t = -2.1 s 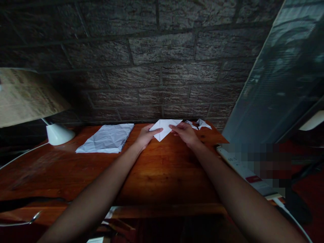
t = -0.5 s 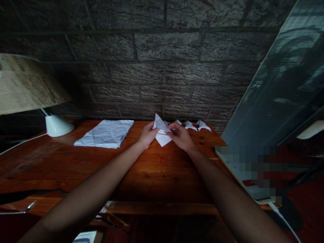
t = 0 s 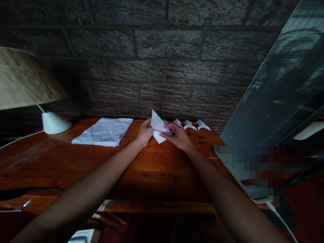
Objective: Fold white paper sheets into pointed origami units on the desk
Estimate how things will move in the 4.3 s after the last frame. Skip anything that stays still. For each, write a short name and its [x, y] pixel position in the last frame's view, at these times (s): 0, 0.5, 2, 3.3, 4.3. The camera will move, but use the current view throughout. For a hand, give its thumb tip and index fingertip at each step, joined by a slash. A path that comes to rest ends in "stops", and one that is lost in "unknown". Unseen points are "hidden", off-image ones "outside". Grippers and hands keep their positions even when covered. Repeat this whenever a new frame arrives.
white folded origami paper: [159, 128] [160, 130] [163, 131] [164, 131] [170, 132]
left hand: [160, 126]/[159, 122] [163, 127]/[162, 124] [164, 126]/[161, 124] [164, 131]/[164, 127] [163, 124]/[165, 126]
right hand: [161, 134]/[164, 128] [168, 132]/[163, 127] [167, 126]/[166, 127] stops

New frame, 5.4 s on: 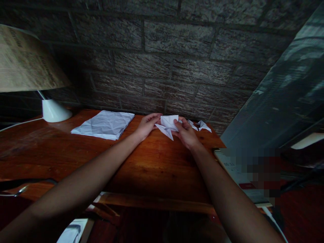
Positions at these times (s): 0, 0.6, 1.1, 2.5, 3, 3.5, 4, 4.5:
white folded origami paper: [168, 125] [168, 127] [169, 133] [165, 135] stops
left hand: [163, 117]/[163, 116] [164, 121]/[165, 119] [169, 123]/[169, 124] stops
right hand: [174, 119]/[175, 120] [180, 113]/[174, 120] [174, 123]/[173, 122] [170, 127]/[170, 124] [171, 125]/[171, 124] [170, 125]/[169, 126] stops

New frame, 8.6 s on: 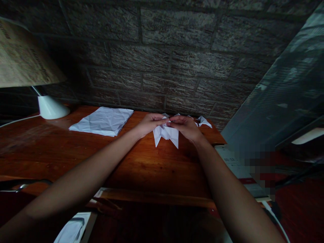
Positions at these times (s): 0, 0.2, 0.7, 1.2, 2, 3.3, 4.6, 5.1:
white folded origami paper: [166, 133] [167, 131] [166, 125] [167, 123] [168, 122] [163, 118] stops
left hand: [171, 121]/[169, 122] [169, 118]/[169, 120] [165, 113]/[166, 116] [165, 108]/[166, 116] [169, 114]/[167, 109] [163, 111]/[162, 114] [162, 108]/[161, 109] [165, 111]/[162, 107]
right hand: [168, 125]/[169, 120] [169, 122]/[169, 119] [175, 111]/[171, 115] [173, 113]/[172, 116] [172, 114]/[172, 113] [162, 124]/[162, 122] [163, 123]/[165, 122] [165, 122]/[166, 122]

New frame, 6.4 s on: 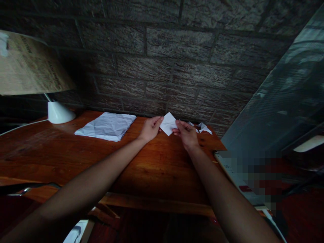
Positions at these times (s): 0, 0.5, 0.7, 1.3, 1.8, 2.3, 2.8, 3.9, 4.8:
left hand: [164, 118]/[165, 125] [169, 121]/[165, 115] [168, 120]/[165, 118] [171, 126]/[170, 127] [168, 126]/[166, 123] [165, 124]/[165, 114] [162, 118]/[162, 112] [167, 124]/[166, 121] [167, 123]/[165, 113]
right hand: [175, 120]/[175, 122] [172, 121]/[173, 123] [170, 123]/[171, 125] [172, 123]/[172, 121] [172, 126]/[174, 124] [175, 123]/[176, 122] [174, 125]/[171, 121] [171, 125]/[172, 121] [175, 126]/[172, 121]

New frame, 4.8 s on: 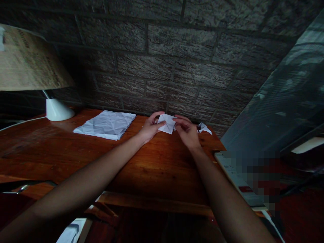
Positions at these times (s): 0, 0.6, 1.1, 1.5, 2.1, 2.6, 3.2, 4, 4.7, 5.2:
white folded origami paper: [167, 124] [166, 123] [167, 127] [166, 128] [165, 126] [164, 126] [167, 129] [165, 133] stops
left hand: [167, 123]/[165, 112] [165, 122]/[162, 117] [171, 125]/[167, 118] [171, 125]/[168, 119] [169, 123]/[163, 116] [167, 123]/[164, 119] [170, 123]/[170, 123] [170, 123]/[168, 121] stops
right hand: [175, 125]/[172, 120] [171, 122]/[171, 123] [172, 121]/[174, 117] [172, 121]/[173, 119] [174, 120]/[174, 121] [172, 122]/[173, 119] [174, 121]/[174, 120] [169, 124]/[169, 122] [169, 124]/[167, 122] [169, 126]/[165, 122]

